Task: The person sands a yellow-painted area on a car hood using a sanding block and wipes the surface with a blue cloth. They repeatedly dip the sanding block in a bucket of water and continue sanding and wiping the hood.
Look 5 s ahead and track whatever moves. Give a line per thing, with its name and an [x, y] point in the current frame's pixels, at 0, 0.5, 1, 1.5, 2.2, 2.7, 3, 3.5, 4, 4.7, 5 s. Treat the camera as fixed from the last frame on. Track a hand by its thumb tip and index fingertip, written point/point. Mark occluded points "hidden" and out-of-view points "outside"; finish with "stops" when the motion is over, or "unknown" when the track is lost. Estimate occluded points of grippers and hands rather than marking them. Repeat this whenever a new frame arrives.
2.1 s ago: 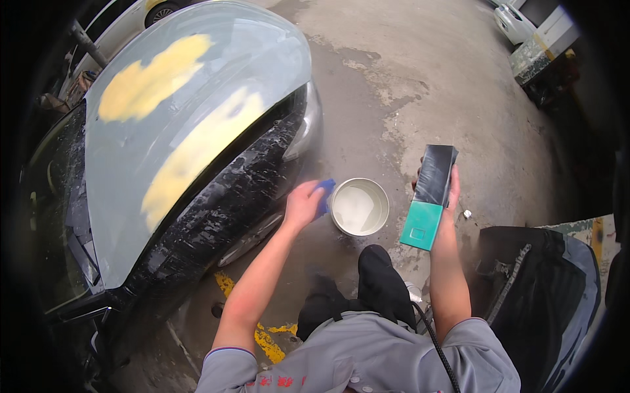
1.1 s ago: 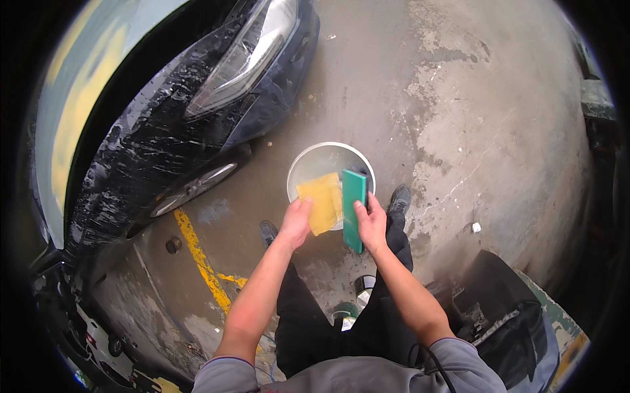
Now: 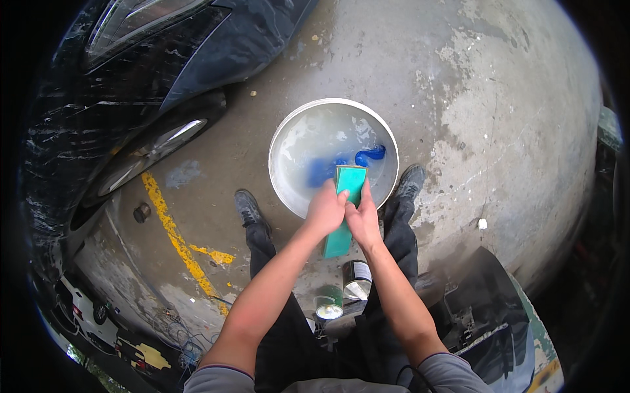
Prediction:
blue cloth: [340, 165] [334, 188] [333, 197] hidden hidden hidden hidden hidden hidden hidden hidden
green sanding block: [345, 201] [349, 186] [370, 194] [462, 215] hidden hidden hidden hidden hidden hidden hidden
black sandpaper sheet with yellow backing: hidden [343, 194] [363, 185] [456, 197] hidden hidden hidden hidden hidden hidden hidden
left hand: [344, 193]/[336, 185] [335, 170]/[334, 157] [340, 184]/[344, 179] unknown
right hand: [341, 201]/[359, 176] [344, 148]/[356, 146] [372, 147]/[361, 160] [530, 137]/[482, 131] unknown

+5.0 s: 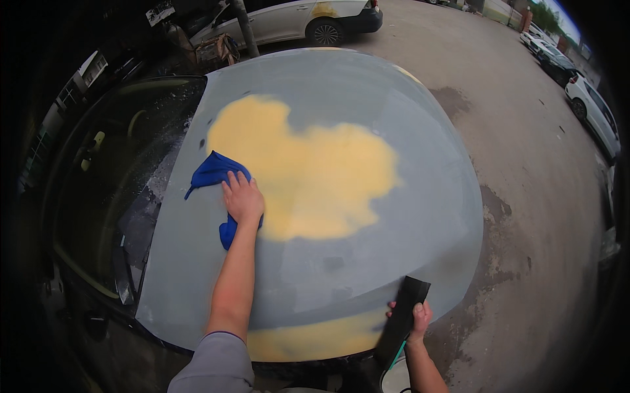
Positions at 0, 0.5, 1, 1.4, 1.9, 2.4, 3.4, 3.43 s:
blue cloth: [222, 182] [411, 188] [361, 250] [190, 270] [164, 300] [318, 304] [421, 385] [416, 382]
green sanding block: [402, 322] [439, 358] outside outside outside outside outside outside
black sandpaper sheet with yellow backing: [403, 316] [439, 355] [438, 375] [436, 388] outside outside outside outside
left hand: [252, 181]/[238, 173] [429, 212]/[425, 193] [347, 262]/[345, 243] [189, 294]/[180, 280] [190, 321]/[178, 308] [359, 329]/[355, 311] [415, 380]/[419, 378] [409, 378]/[413, 376]
right hand: [418, 303]/[407, 292] [456, 342]/[448, 329] [442, 392]/[440, 391] [450, 387]/[449, 385] [450, 387]/[452, 380] [450, 391]/[451, 388] outside outside

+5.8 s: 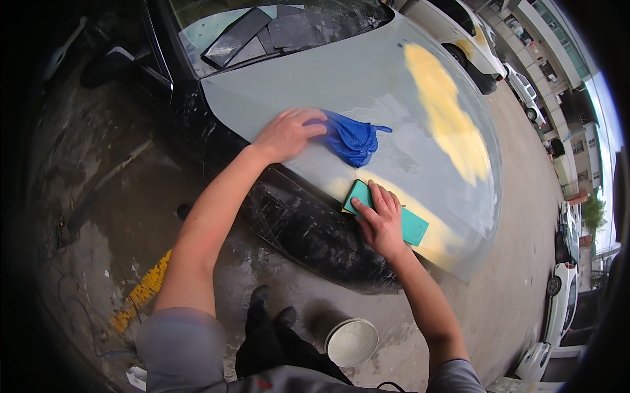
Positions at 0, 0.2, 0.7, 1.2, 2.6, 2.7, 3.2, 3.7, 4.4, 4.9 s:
blue cloth: [346, 137] [323, 106] [324, 105] [323, 107] [322, 106] [325, 108] [319, 109] [328, 110] [322, 112] [319, 108]
green sanding block: [385, 213] [375, 199] [361, 203] [351, 192] [379, 195] [375, 189] [374, 212] [379, 194] [369, 181] [368, 212]
left hand: [308, 134]/[321, 130] [289, 109]/[303, 98] [289, 106]/[302, 94] [289, 108]/[302, 97] [286, 108]/[299, 97] [287, 108]/[300, 97] [281, 109]/[295, 98] [326, 117]/[325, 87] [328, 114]/[326, 98] [325, 105]/[318, 92]
right hand: [359, 218]/[354, 200] [349, 202]/[342, 184] [336, 201]/[326, 185] [327, 197]/[317, 178] [353, 203]/[346, 185] [348, 195]/[342, 177] [344, 207]/[335, 192] [344, 199]/[343, 179] [338, 188]/[334, 169] [341, 207]/[334, 190]

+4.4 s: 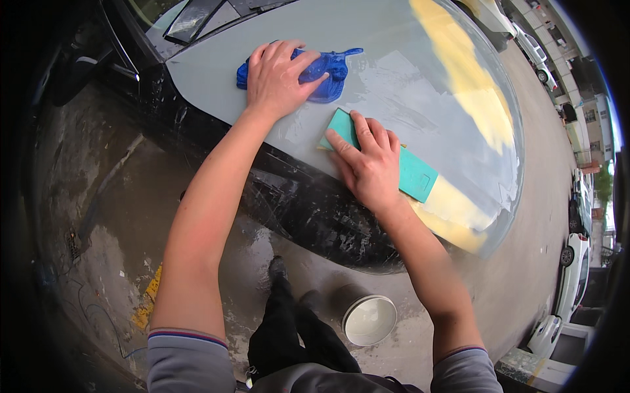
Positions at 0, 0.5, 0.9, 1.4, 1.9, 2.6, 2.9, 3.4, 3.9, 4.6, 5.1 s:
green sanding block: [379, 156] [379, 196] [384, 192] [371, 167] [388, 199] [403, 192] [404, 191] [396, 152] [403, 183] [397, 176] [389, 163]
left hand: [321, 77]/[316, 58] [316, 67]/[306, 51] [319, 65]/[308, 51] [315, 66]/[305, 52] stops
right hand: [341, 166]/[333, 144] [347, 190]/[336, 171] [348, 189]/[339, 169] [341, 174]/[331, 152] [352, 194]/[344, 175] [368, 194]/[361, 173] [365, 193]/[359, 172] [361, 168]/[353, 145] [365, 188]/[357, 166] [359, 183]/[350, 162] [356, 178]/[347, 156]

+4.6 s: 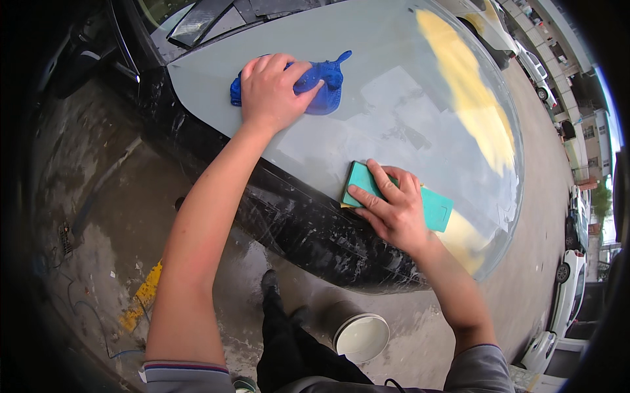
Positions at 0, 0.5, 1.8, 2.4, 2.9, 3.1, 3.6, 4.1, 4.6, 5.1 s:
blue cloth: [313, 84] [315, 84] [317, 83] [421, 141] [302, 86] [280, 81] [286, 81] [284, 82] [288, 78] [282, 83]
green sanding block: [398, 197] [390, 184] [366, 169] [413, 217] [416, 198] [419, 203] [417, 178] [432, 220] [420, 172] [421, 216]
left hand: [315, 80]/[304, 65] [317, 80]/[307, 67] [321, 83]/[310, 64] [419, 147]/[422, 132] [299, 91]/[292, 59] [279, 86]/[266, 60] stops
right hand: [358, 204]/[350, 181] [355, 198]/[347, 175] [328, 176]/[320, 152] [372, 224]/[371, 202] [378, 208]/[377, 183] [380, 216]/[378, 191] [382, 190]/[379, 167] [396, 225]/[395, 202] [384, 191]/[381, 167] [385, 220]/[382, 198]

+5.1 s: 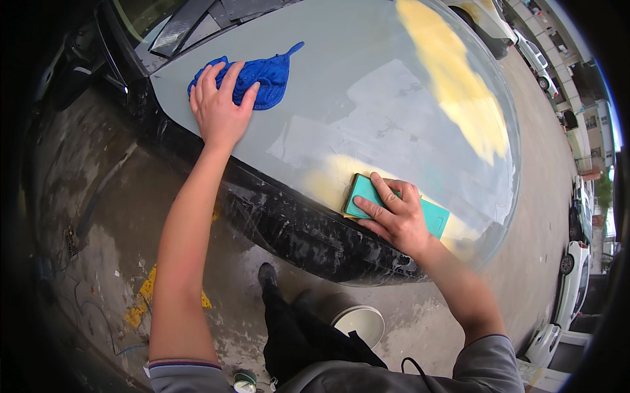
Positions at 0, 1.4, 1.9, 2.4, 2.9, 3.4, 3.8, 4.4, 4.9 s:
green sanding block: [398, 207] [392, 210] [372, 161] [381, 204] [360, 156] [366, 214] [390, 230] [390, 171] [420, 222]
right hand: [361, 211]/[355, 189] [355, 215]/[347, 193] [333, 182]/[325, 155] [343, 213]/[332, 189] [323, 177]/[312, 154] [333, 213]/[321, 191] [354, 231]/[346, 210] [360, 195]/[353, 170] [387, 230]/[385, 209]

